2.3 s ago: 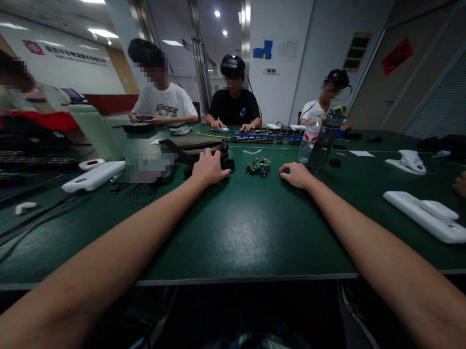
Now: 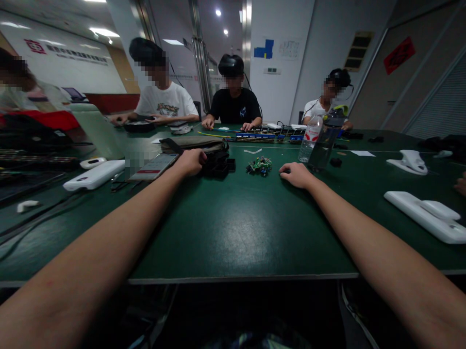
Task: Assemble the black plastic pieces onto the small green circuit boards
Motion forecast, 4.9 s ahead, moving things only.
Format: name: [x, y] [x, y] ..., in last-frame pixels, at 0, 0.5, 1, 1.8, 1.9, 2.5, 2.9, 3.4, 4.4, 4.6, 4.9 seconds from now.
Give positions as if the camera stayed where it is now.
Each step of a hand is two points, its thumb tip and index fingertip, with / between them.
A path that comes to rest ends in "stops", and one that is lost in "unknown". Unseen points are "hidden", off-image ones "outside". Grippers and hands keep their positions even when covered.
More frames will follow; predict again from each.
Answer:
black plastic housing: hidden hidden hidden hidden [256, 187] [263, 193] [265, 194] stops
left hand: [198, 168]/[207, 162] [197, 158]/[202, 153] [233, 175]/[229, 171] [251, 176]/[252, 174] [260, 181]/[261, 181] [257, 182]/[254, 185] [263, 193]/[260, 188] [264, 201]/[264, 189] stops
right hand: [281, 175]/[278, 173] [282, 175]/[278, 173] [282, 171]/[278, 171] [275, 175]/[269, 168] [276, 175]/[270, 168] [267, 178]/[264, 169] [266, 179]/[263, 174] [293, 161]/[288, 162] [307, 173]/[304, 170] [301, 173]/[301, 173] [298, 175]/[298, 172]

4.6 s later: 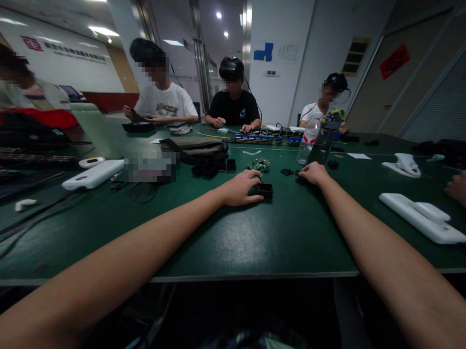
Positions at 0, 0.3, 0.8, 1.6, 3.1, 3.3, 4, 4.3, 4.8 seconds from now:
black plastic housing: [265, 191] [265, 191] [265, 191] [263, 185] [258, 179] [260, 178] [258, 171] stops
flat black plastic cover: [301, 180] [299, 178] [290, 180] [274, 183] [272, 189] stops
left hand: [263, 199]/[261, 188] [263, 199]/[261, 188] [263, 199]/[260, 188] [261, 194]/[256, 184] [256, 185]/[258, 172] [256, 183]/[257, 171] [251, 177]/[255, 163] [252, 178]/[255, 164] [255, 178]/[254, 166]
right hand: [299, 174]/[299, 174] [296, 176]/[296, 174] [281, 170]/[281, 165] [271, 176]/[269, 178] [262, 175]/[261, 178] [261, 174]/[260, 176] [263, 168]/[263, 168] [263, 168]/[261, 168] [264, 166]/[260, 173]

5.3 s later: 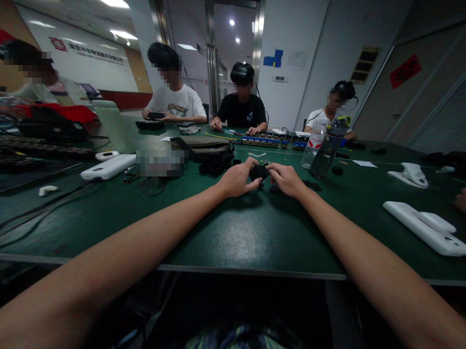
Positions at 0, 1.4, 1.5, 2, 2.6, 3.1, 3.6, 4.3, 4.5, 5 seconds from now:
right hand: [270, 171]/[264, 174] [269, 180]/[261, 167] [269, 180]/[260, 166] [259, 180]/[256, 168] [269, 178]/[260, 163] [263, 182]/[259, 169] stops

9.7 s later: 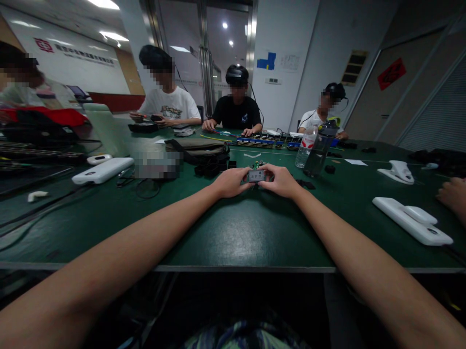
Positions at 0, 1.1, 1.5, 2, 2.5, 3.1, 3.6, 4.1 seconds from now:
left hand: [253, 185]/[252, 177] [254, 187]/[251, 179] [254, 192]/[251, 184] [252, 189]/[247, 182] [246, 185]/[244, 185] [251, 187]/[251, 174] [251, 181]/[247, 174] [253, 184]/[251, 177]

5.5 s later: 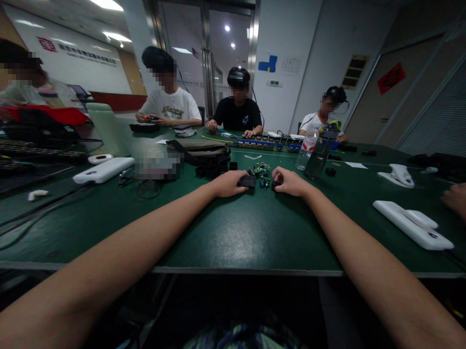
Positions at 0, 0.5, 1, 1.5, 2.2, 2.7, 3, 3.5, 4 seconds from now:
right hand: [276, 190]/[273, 180] [271, 186]/[267, 180] [269, 183]/[266, 182] [276, 181]/[269, 179] [272, 182]/[268, 180] [273, 182]/[268, 182] [274, 182]/[270, 182] stops

